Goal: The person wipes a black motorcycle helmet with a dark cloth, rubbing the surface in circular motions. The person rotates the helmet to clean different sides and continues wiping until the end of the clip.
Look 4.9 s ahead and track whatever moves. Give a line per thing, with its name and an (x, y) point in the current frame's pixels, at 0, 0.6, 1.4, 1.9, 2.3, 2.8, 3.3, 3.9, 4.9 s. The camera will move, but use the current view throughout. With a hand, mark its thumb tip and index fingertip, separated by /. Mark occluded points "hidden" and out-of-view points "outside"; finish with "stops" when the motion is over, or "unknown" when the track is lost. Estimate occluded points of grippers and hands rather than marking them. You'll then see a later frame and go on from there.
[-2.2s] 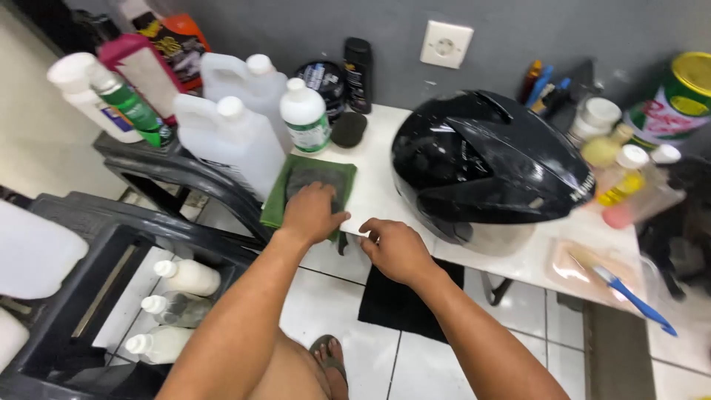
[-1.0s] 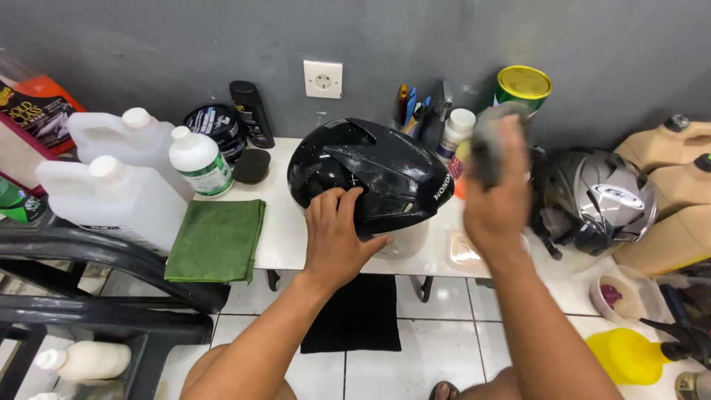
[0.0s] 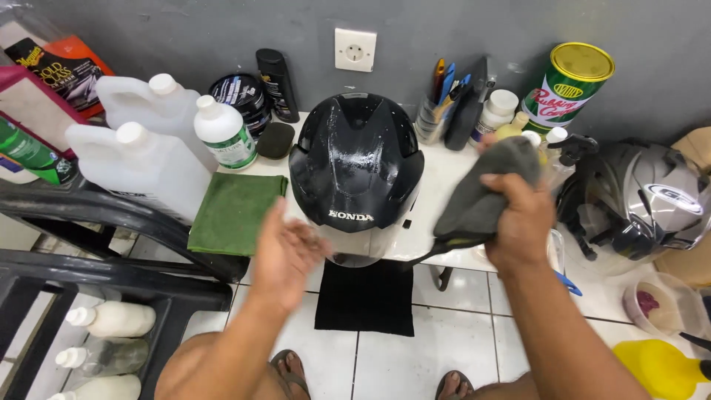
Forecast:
dark grey cloth mitt: (487, 194) (371, 225) (377, 216) (425, 192) (421, 176) (362, 206) (384, 178) (376, 167) (384, 167)
left hand: (280, 202)/(299, 228) (348, 227)/(347, 241) (347, 227)/(363, 217) (348, 230)/(366, 218) (345, 229)/(367, 216) (345, 237)/(361, 226) (331, 234)/(344, 223) (310, 240)/(321, 235) (311, 236)/(324, 225)
right hand: (489, 179)/(493, 148) (392, 247)/(375, 236) (394, 236)/(381, 225) (434, 203)/(427, 177) (434, 203)/(423, 177) (393, 226)/(375, 214) (404, 195)/(390, 182) (394, 180)/(378, 173) (399, 193)/(382, 171)

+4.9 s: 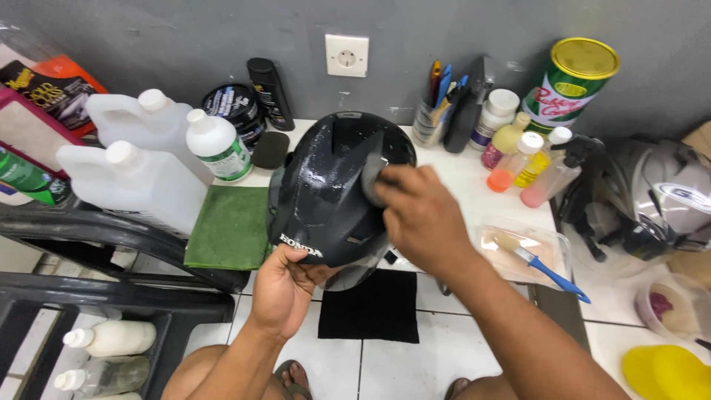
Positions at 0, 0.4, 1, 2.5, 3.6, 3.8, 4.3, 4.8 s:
black Honda motorcycle helmet: (341, 191) (345, 189) (349, 185) (340, 178) (339, 174) (335, 179) (340, 190) (348, 193)
dark grey cloth mitt: (375, 180) (366, 212) (406, 211) (361, 214) (316, 225) (330, 215) (372, 165) (376, 125)
left hand: (304, 252)/(317, 240) (304, 250)/(326, 240) (314, 248)/(335, 241) (308, 240)/(316, 240) (340, 247)/(347, 246) (340, 236)/(342, 230) (346, 252)/(348, 233) (348, 260)/(356, 244)
right hand: (392, 206)/(373, 184) (387, 242)/(367, 229) (418, 226)/(413, 195) (384, 231)/(360, 218) (342, 238)/(329, 242) (357, 235)/(333, 232) (400, 184)/(374, 173) (395, 137)/(375, 126)

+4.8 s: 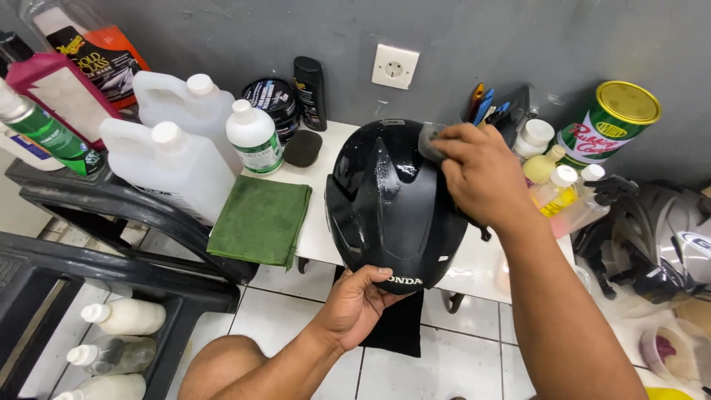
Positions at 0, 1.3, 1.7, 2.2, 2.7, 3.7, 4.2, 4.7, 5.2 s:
black Honda motorcycle helmet: (397, 206) (391, 194) (392, 202) (392, 202) (397, 193) (402, 198) (405, 195) (418, 192) (419, 194)
dark grey cloth mitt: (433, 143) (363, 251) (360, 162) (371, 140) (396, 229) (401, 172) (410, 240) (517, 264) (469, 219)
left hand: (390, 271)/(398, 257) (397, 276)/(397, 254) (403, 264)/(397, 271) (402, 265)/(406, 262) (400, 261)/(401, 260) (408, 266)/(409, 271) (401, 262)/(407, 255) (397, 228)/(401, 228) (359, 207)/(380, 227)
right hand: (452, 157)/(431, 144) (396, 262)/(376, 270) (375, 178)/(360, 176) (387, 149)/(367, 145) (421, 250)/(395, 236) (424, 188)/(399, 180) (438, 259)/(410, 253) (523, 260)/(511, 225) (480, 227)/(473, 201)

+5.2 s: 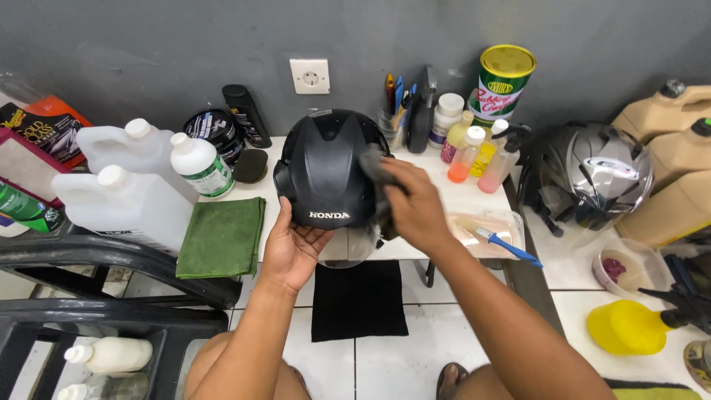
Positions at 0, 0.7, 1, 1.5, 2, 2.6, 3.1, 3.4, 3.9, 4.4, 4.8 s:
black Honda motorcycle helmet: (332, 172) (339, 181) (344, 168) (343, 170) (340, 175) (342, 170) (349, 169) stops
dark grey cloth mitt: (379, 183) (384, 260) (419, 228) (393, 234) (433, 201) (413, 196) (427, 168) (378, 185) (413, 168) (421, 167) (408, 185)
left hand: (282, 195)/(306, 208) (312, 217)/(344, 222) (333, 225)/(333, 222) (333, 198)/(313, 188) (371, 232)/(344, 196) (382, 233)/(362, 204) (348, 163)/(339, 135) stops
right hand: (390, 188)/(378, 167) (365, 205)/(370, 222) (409, 178)/(407, 198) (385, 195)/(384, 203) (450, 143)/(436, 160) (413, 156)/(408, 160) (421, 161)/(434, 141) (378, 199)/(373, 181) (409, 161)/(408, 145) (422, 156)/(426, 143) (409, 176)/(415, 165)

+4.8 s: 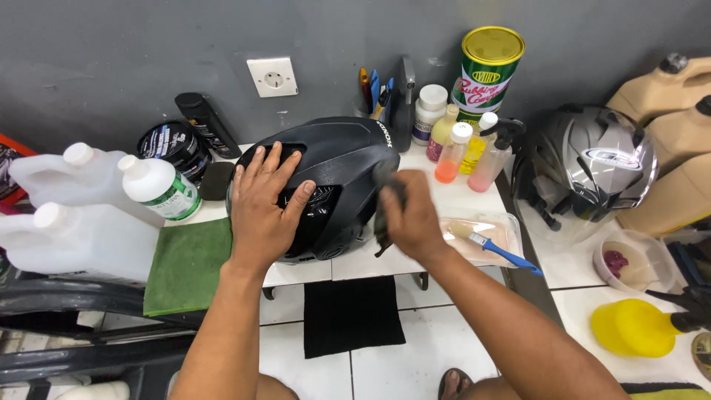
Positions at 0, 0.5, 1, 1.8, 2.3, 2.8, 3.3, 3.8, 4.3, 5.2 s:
black Honda motorcycle helmet: (315, 188) (314, 186) (311, 191) (310, 192) (302, 192) (307, 190) (295, 197) (294, 198) (279, 202) (271, 209)
dark grey cloth mitt: (387, 200) (333, 221) (364, 194) (330, 263) (367, 177) (335, 237) (391, 165) (389, 269) (357, 291) (404, 177)
left hand: (312, 184)/(299, 155) (312, 184)/(298, 155) (309, 185)/(295, 155) (308, 188)/(293, 157) (307, 186)/(294, 156) (306, 186)/(293, 157) (306, 188)/(294, 158) (249, 199)/(220, 168) (338, 276)/(343, 263) (250, 250)/(328, 229)
right hand: (387, 191)/(393, 177) (338, 236)/(330, 232) (365, 187)/(367, 175) (337, 255)/(345, 255) (363, 151)/(370, 142) (331, 231)/(332, 229) (377, 131)/(392, 122) (382, 222)/(377, 213) (386, 227)/(373, 217) (399, 201)/(403, 152)

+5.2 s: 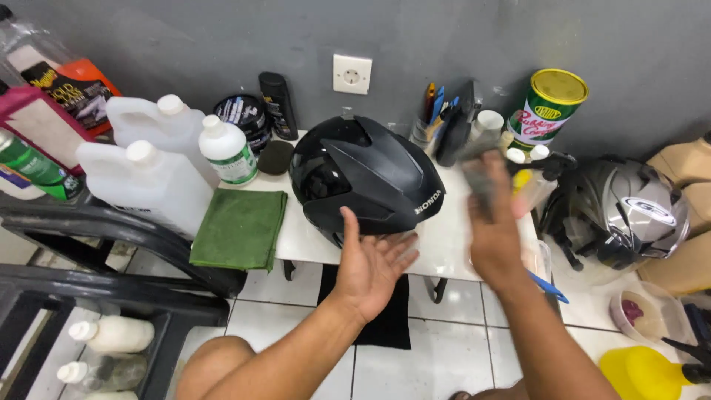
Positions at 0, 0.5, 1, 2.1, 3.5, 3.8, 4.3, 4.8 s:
black Honda motorcycle helmet: (366, 180) (346, 190) (352, 184) (361, 187) (365, 178) stops
dark grey cloth mitt: (482, 178) (365, 167) (329, 211) (399, 190) (316, 244) (327, 249) (366, 279) (447, 259)
left hand: (341, 210)/(397, 212) (313, 216)/(348, 221) (297, 199)/(327, 213) (296, 192)/(317, 200) (317, 268)/(348, 263) (307, 277)/(347, 266) (296, 275)/(346, 261) (338, 259)/(356, 263)
right hand: (471, 199)/(488, 156) (369, 202)/(358, 166) (321, 253)/(306, 225) (380, 213)/(395, 176) (321, 261)/(311, 226) (321, 258)/(305, 238) (357, 314)/(343, 293) (451, 272)/(463, 259)

